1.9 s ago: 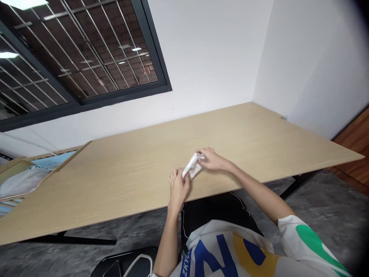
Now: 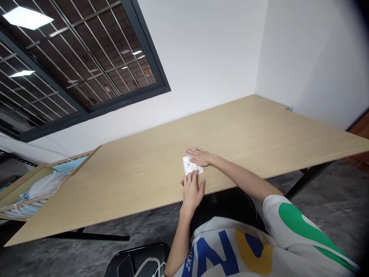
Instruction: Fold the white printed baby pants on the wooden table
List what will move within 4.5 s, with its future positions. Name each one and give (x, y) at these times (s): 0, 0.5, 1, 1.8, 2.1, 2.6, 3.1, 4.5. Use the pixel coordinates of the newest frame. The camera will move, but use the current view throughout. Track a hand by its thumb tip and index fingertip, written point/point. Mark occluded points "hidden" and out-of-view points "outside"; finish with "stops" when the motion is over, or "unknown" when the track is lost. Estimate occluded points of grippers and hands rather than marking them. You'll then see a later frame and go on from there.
white printed baby pants: (192, 165) (193, 166) (238, 182) (279, 201) (271, 190) (261, 189) (196, 166) (193, 155)
left hand: (202, 181)/(197, 171) (190, 171)/(187, 174) (230, 187)/(228, 186) (268, 198)/(280, 191) (267, 195)/(270, 183) (240, 178)/(245, 177) (163, 145)/(158, 138) (230, 173)/(221, 174)
right hand: (189, 161)/(185, 154) (190, 163)/(191, 156) (233, 170)/(240, 170) (277, 185)/(278, 176) (270, 190)/(269, 170) (272, 185)/(270, 169) (231, 139)/(223, 134) (204, 136)/(204, 135)

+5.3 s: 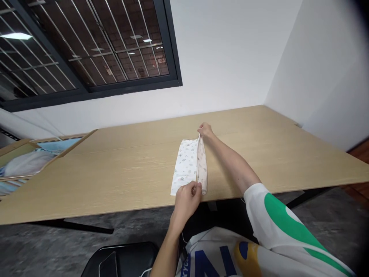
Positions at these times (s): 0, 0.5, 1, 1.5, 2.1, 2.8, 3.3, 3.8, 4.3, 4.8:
white printed baby pants: (191, 163) (185, 169) (186, 165) (186, 169) (190, 169) (192, 176) (192, 166) (191, 168) (190, 162) (191, 168)
left hand: (199, 183)/(198, 195) (169, 191)/(168, 197) (197, 206)/(189, 196) (194, 205)/(189, 194) (198, 208)/(197, 197) (184, 211)/(185, 204) (189, 197)/(194, 195) (199, 189)/(196, 178) stops
right hand: (199, 131)/(200, 128) (179, 139)/(179, 137) (171, 197)/(160, 190) (179, 159)/(176, 153) (183, 149)/(180, 143) (197, 210)/(193, 208) (189, 150)/(186, 151) (185, 156)/(181, 152) (183, 177)/(177, 170) (185, 161)/(181, 154)

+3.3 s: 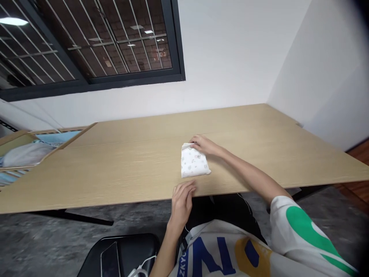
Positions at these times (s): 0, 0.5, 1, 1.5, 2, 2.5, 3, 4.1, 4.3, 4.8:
white printed baby pants: (194, 161) (192, 163) (192, 158) (192, 163) (194, 166) (201, 181) (201, 168) stops
left hand: (191, 190)/(196, 188) (200, 184)/(197, 173) (202, 184)/(197, 175) (202, 184)/(197, 173) (200, 188)/(193, 179) (195, 208)/(194, 188) (191, 172)/(189, 177) (188, 176)/(197, 165) (190, 174)/(197, 166) (201, 180)/(195, 164)
right hand: (191, 145)/(189, 146) (187, 151)/(182, 147) (185, 171)/(178, 165) (187, 156)/(182, 149) (204, 191)/(197, 172) (218, 192)/(207, 188) (211, 164)/(211, 164) (213, 169)/(203, 166) (211, 174)/(205, 165) (214, 175)/(204, 163)

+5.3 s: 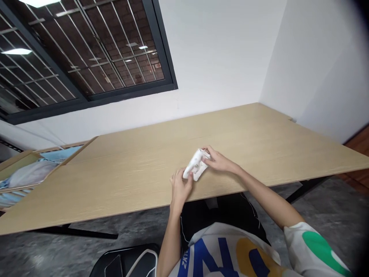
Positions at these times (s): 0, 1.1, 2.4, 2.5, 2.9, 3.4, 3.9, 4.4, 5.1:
white printed baby pants: (197, 164) (196, 166) (291, 218) (297, 224) (276, 188) (256, 196) (220, 183) (199, 158) (198, 158)
left hand: (190, 173)/(189, 169) (208, 182)/(201, 171) (301, 245)/(283, 211) (317, 254)/(300, 216) (281, 209)/(277, 194) (263, 201)/(250, 191) (184, 154)/(180, 152) (169, 136)/(171, 135) (186, 141)/(184, 140)
right hand: (203, 159)/(199, 151) (195, 168)/(190, 160) (279, 185)/(286, 184) (285, 186)/(294, 186) (274, 198)/(278, 172) (259, 203)/(253, 179) (258, 165)/(255, 153) (216, 131)/(210, 130) (209, 139)/(207, 138)

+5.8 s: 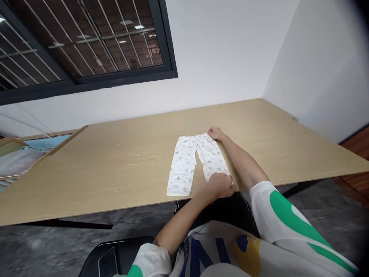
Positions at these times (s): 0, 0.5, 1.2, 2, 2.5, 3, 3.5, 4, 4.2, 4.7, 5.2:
white printed baby pants: (195, 154) (189, 160) (183, 165) (183, 165) (184, 165) (191, 164) (190, 165) (190, 164) (191, 160) stops
left hand: (235, 185)/(230, 187) (199, 180)/(199, 190) (180, 194)/(177, 189) (188, 204)/(185, 191) (188, 203)/(185, 191) (192, 204)/(200, 190) (187, 201)/(194, 193) (187, 196)/(183, 185) (198, 187)/(192, 174) (200, 185)/(194, 174) (201, 185)/(195, 173)
right hand: (208, 133)/(208, 133) (195, 127)/(195, 124) (166, 143)/(166, 139) (173, 160)/(170, 153) (177, 144)/(177, 137) (181, 146)/(178, 134) (201, 205)/(196, 198) (191, 155)/(189, 155) (191, 144)/(189, 145) (183, 166)/(176, 158) (186, 167)/(179, 159)

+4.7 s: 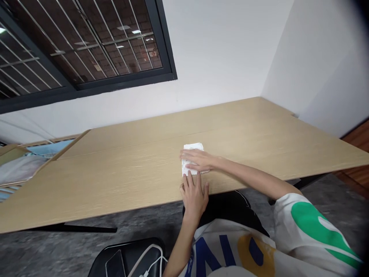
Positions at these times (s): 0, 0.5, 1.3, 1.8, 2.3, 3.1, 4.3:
white printed baby pants: (193, 158) (194, 159) (193, 158) (197, 166) (195, 162) stops
left hand: (204, 184)/(198, 173) (205, 184)/(199, 172) (187, 173)/(189, 172) (192, 181)/(190, 176) (185, 169)/(181, 163) (202, 173)/(189, 159) (204, 178)/(199, 170)
right hand: (187, 165)/(180, 158) (189, 167)/(182, 159) (202, 179)/(197, 164) (208, 169)/(205, 169) (203, 156)/(203, 152) (204, 172)/(198, 156) (189, 160)/(183, 154)

